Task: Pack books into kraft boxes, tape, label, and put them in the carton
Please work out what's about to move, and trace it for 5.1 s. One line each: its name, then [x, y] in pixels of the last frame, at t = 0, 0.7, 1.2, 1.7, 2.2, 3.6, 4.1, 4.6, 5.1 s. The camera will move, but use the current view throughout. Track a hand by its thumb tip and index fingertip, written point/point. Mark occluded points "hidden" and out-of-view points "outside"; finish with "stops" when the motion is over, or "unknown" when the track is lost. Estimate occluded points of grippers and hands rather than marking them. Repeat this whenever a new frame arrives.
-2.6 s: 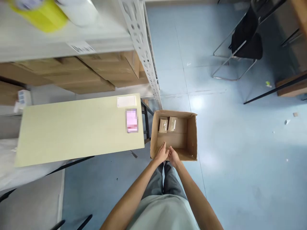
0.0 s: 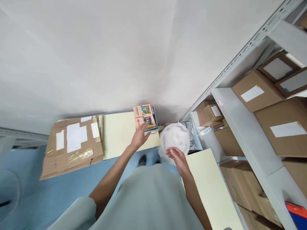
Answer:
small pink illustrated book: [145, 122] [145, 121] [190, 158] [249, 217] outside outside outside outside outside
left hand: [150, 131]/[148, 123] [146, 125]/[147, 124] [183, 153]/[186, 157] [237, 203]/[237, 189] [253, 228]/[239, 213] [250, 225]/[240, 208] [245, 218]/[242, 209] outside/[242, 221] outside/[245, 217]
right hand: [171, 149]/[168, 150] [161, 154]/[159, 154] [199, 174]/[188, 170] outside/[235, 229] outside outside outside outside/[250, 229] outside

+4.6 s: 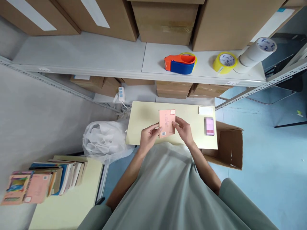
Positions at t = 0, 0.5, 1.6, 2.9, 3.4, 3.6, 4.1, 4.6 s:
small pink illustrated book: [167, 123] [168, 124] [162, 125] [160, 126] [154, 130] [151, 127] [141, 111] [141, 111]
left hand: [163, 127]/[163, 123] [164, 128]/[160, 119] [154, 131]/[148, 132] [146, 123]/[150, 131] [146, 133]/[145, 128] [139, 131]/[140, 125] [120, 121]/[121, 113] [91, 139]/[94, 135]
right hand: [173, 122]/[171, 119] [172, 126]/[168, 126] [170, 127]/[170, 124] [168, 122]/[166, 128] [157, 129]/[159, 125] [151, 127]/[154, 123] [136, 116]/[143, 113] [122, 128]/[128, 127]

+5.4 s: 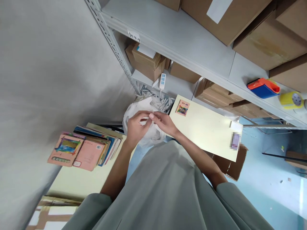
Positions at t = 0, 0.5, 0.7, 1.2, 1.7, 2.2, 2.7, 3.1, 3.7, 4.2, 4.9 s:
small pink illustrated book: [182, 108] [182, 108] [182, 108] [182, 108] [182, 108] [182, 108] [182, 108] [182, 108] [182, 108] [182, 108] [189, 107]
white foam wrapping sheet: [150, 123] [173, 118] [186, 122] [204, 135] [212, 135] [208, 133] [204, 129] stops
left hand: [151, 116]/[152, 117] [164, 119]/[157, 105] [169, 118]/[167, 110] [187, 122]/[186, 122] [200, 123]/[198, 121] [196, 119]/[196, 114] [198, 130]/[196, 121] [193, 126]/[189, 118] [197, 128]/[196, 121] [188, 122]/[184, 115] [185, 109]/[184, 109]
right hand: [150, 115]/[150, 118] [186, 114]/[184, 120] [205, 120]/[201, 125] [225, 134]/[225, 141] [228, 136]/[224, 141] [220, 137]/[220, 138] [203, 131]/[205, 125] [210, 135]/[214, 128] [203, 131]/[205, 125] [209, 135]/[212, 128] [209, 135]/[210, 129]

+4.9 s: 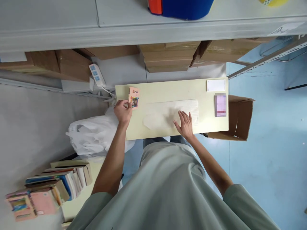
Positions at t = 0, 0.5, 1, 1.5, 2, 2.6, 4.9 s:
small pink illustrated book: [134, 97] [181, 112] [180, 113] [179, 113] [179, 113] [177, 112] [166, 115]
white foam wrapping sheet: [168, 115] [168, 115] [168, 115] [170, 114] [170, 113] [166, 113] [159, 118]
left hand: [131, 103]/[130, 103] [178, 115]/[175, 116] [176, 117]/[175, 118] [175, 117]/[174, 117] [175, 117]/[174, 117] [173, 116]/[172, 115] [167, 122]/[170, 125]
right hand: [174, 120]/[177, 111] [186, 119]/[184, 120] [186, 119]/[187, 121] [194, 117]/[195, 116] [196, 114]/[196, 116] [178, 117]/[177, 118] [163, 105]/[164, 105]

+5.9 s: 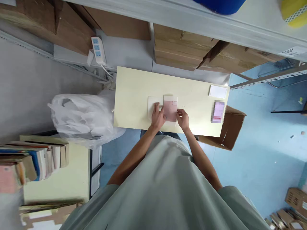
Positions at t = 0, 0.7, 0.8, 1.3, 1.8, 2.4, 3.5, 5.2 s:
small pink illustrated book: [170, 110] [157, 109] [156, 108] [157, 110] [139, 98] [129, 89] stops
white foam wrapping sheet: [166, 108] [156, 107] [156, 107] [157, 109] [139, 97] [129, 88] [131, 90] [131, 90]
left hand: [163, 115]/[165, 107] [147, 123]/[148, 119] [146, 122]/[147, 118] [151, 120]/[152, 115] [131, 109]/[135, 103] [123, 103]/[126, 98] [73, 227]/[72, 222] unknown
right hand: [176, 112]/[176, 111] [150, 113]/[149, 110] [150, 112]/[150, 110] [164, 116]/[163, 111] [146, 105]/[147, 100] [137, 100]/[138, 93] [87, 206]/[93, 195] outside

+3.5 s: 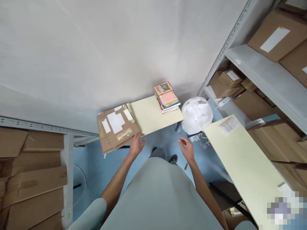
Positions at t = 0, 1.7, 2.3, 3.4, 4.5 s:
kraft box with white labels: hidden [125, 129] [204, 156] [259, 159] [276, 164]
right hand: [180, 140]/[179, 139] [152, 143]/[160, 137] [225, 180]/[222, 174] [272, 180]/[273, 182] [296, 180]/[287, 174]

